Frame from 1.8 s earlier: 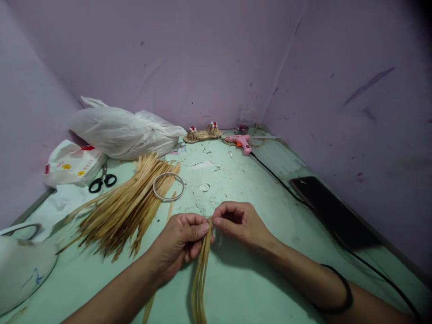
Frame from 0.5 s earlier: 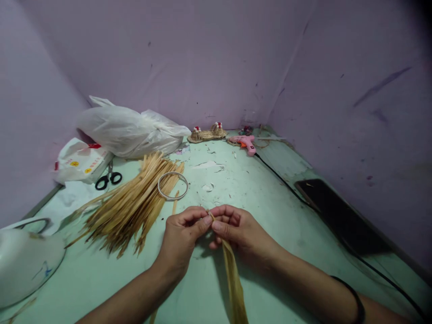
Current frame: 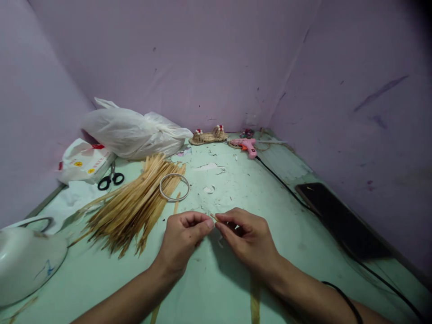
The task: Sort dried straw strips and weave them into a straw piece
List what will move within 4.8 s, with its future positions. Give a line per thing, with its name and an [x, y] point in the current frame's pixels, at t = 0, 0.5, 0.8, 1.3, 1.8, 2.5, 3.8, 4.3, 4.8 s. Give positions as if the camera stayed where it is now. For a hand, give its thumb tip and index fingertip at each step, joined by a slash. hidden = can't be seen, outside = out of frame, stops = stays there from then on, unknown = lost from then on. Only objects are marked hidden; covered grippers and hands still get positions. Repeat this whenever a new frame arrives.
bunch of straw strips for braiding: [254, 293] [260, 281] [262, 275] [255, 280] [263, 278] [233, 256] [185, 163] [193, 177] [189, 195]
coiled metal wire ring: [174, 187] [174, 187] [174, 187] [174, 187] [174, 187] [174, 187] [204, 159] [239, 129] [260, 144]
left hand: [214, 222]/[211, 227] [215, 227]/[208, 235] [204, 218]/[199, 225] [203, 235]/[206, 246] [206, 225]/[202, 251] [168, 193]/[177, 204] [107, 139]/[107, 146] [133, 147]/[138, 156] [158, 160]/[158, 182]
right hand: [220, 224]/[215, 221] [214, 229]/[216, 233] [216, 227]/[218, 234] [213, 236]/[206, 251] [217, 241]/[214, 254] [240, 192]/[226, 193] [211, 169]/[211, 174] [238, 135]/[240, 136] unknown

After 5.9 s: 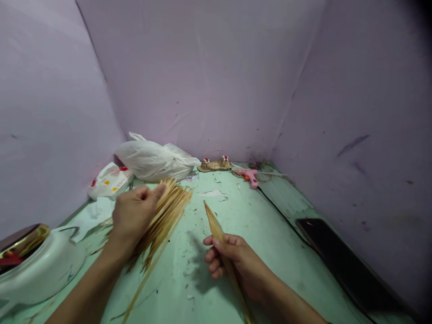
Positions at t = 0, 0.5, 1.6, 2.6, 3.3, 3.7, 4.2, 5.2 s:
bunch of straw strips for braiding: [224, 252] [212, 278] [216, 275] [211, 282] [210, 284] [209, 282] [217, 287] [227, 275]
left hand: [167, 191]/[158, 204] [212, 230]/[211, 240] [207, 255]/[211, 241] [218, 238]/[212, 245] [223, 249]/[223, 238] [215, 247]/[214, 238] [218, 256]/[223, 260] [217, 247]/[210, 258]
right hand: [210, 238]/[207, 245] [208, 245]/[211, 256] [210, 257]/[211, 254] [208, 252]/[213, 258] [210, 243]/[214, 250] [214, 237]/[217, 242] [213, 240]/[216, 243] [213, 251]/[214, 251]

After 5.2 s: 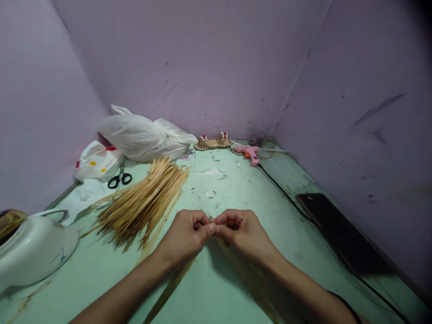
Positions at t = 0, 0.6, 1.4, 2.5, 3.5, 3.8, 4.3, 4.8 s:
bunch of straw strips for braiding: [226, 252] [204, 266] [202, 265] [200, 267] [215, 233] [215, 253] [223, 256] [218, 258]
left hand: [216, 226]/[208, 236] [206, 217]/[203, 229] [218, 221]/[212, 229] [208, 234]/[207, 230] [217, 252]/[221, 254] [210, 216]/[208, 216] [209, 229]/[205, 239] [205, 223]/[204, 232]
right hand: [211, 229]/[212, 229] [210, 239]/[205, 249] [208, 223]/[214, 226] [205, 229]/[212, 235] [219, 211]/[222, 223] [210, 217]/[216, 231] [207, 227]/[210, 233] [211, 225]/[214, 235]

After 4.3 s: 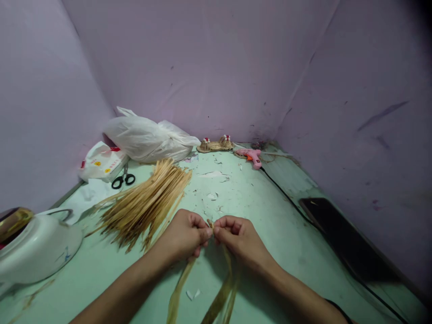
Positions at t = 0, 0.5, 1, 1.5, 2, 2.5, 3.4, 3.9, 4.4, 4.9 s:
bunch of straw strips for braiding: [226, 259] [221, 260] [196, 263] [197, 265] [205, 256] [216, 232] [206, 266] [217, 262] [222, 260] [225, 261]
left hand: [212, 232]/[208, 241] [208, 226]/[207, 234] [205, 222]/[206, 227] [216, 227]/[211, 235] [213, 228]/[210, 237] [213, 253]/[220, 255] [215, 223]/[205, 233] [206, 209]/[210, 220] [215, 230]/[214, 239] [210, 233]/[208, 243]
right hand: [211, 230]/[213, 235] [215, 227]/[217, 237] [208, 261]/[197, 251] [213, 220]/[215, 226] [214, 228]/[217, 233] [217, 222]/[220, 228] [209, 244]/[210, 257] [208, 227]/[211, 240] [209, 228]/[210, 233] [212, 232]/[211, 228]

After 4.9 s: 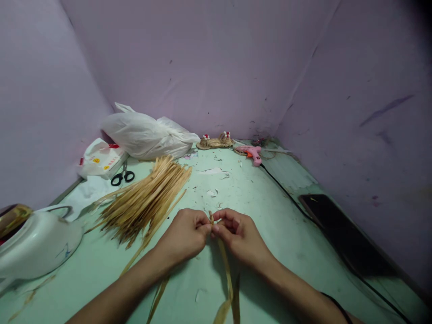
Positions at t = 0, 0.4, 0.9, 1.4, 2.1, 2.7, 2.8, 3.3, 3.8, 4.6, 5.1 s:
bunch of straw strips for braiding: [224, 257] [218, 257] [195, 257] [204, 258] [218, 222] [226, 254] [227, 255] [222, 252] [201, 250] [205, 256] [218, 254]
left hand: [210, 229]/[207, 239] [206, 225]/[207, 232] [208, 219]/[207, 225] [215, 228]/[212, 234] [216, 246]/[222, 248] [216, 226]/[214, 238] [215, 227]/[214, 239] [214, 223]/[209, 230] [206, 222]/[206, 225] [216, 224]/[212, 232] [216, 224]/[210, 233]
right hand: [212, 228]/[210, 224] [215, 226]/[217, 237] [209, 249]/[209, 255] [214, 227]/[218, 231] [217, 221]/[222, 224] [211, 225]/[216, 232] [211, 225]/[215, 230] [216, 224]/[217, 228] [208, 246]/[200, 252] [213, 228]/[215, 235] [217, 220]/[218, 226]

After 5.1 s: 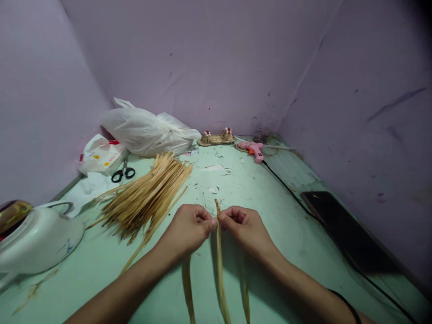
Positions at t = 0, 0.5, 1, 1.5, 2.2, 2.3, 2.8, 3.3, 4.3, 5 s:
bunch of straw strips for braiding: [219, 250] [218, 220] [207, 249] [203, 251] [202, 247] [203, 250] [235, 250] [213, 235] [218, 221] [208, 244]
left hand: [218, 220]/[211, 230] [224, 241]/[228, 250] [220, 223]/[216, 233] [216, 227]/[212, 234] [210, 216]/[209, 224] [211, 218]/[209, 225] [231, 237]/[227, 254] [223, 217]/[218, 226] [219, 229]/[218, 239] [221, 224]/[217, 235]
right hand: [218, 217]/[220, 223] [217, 216]/[220, 222] [212, 220]/[215, 228] [216, 223]/[211, 225] [210, 253]/[209, 262] [212, 238]/[213, 243] [220, 208]/[226, 221] [229, 195]/[216, 215] [220, 215]/[217, 221] [214, 221]/[215, 210]

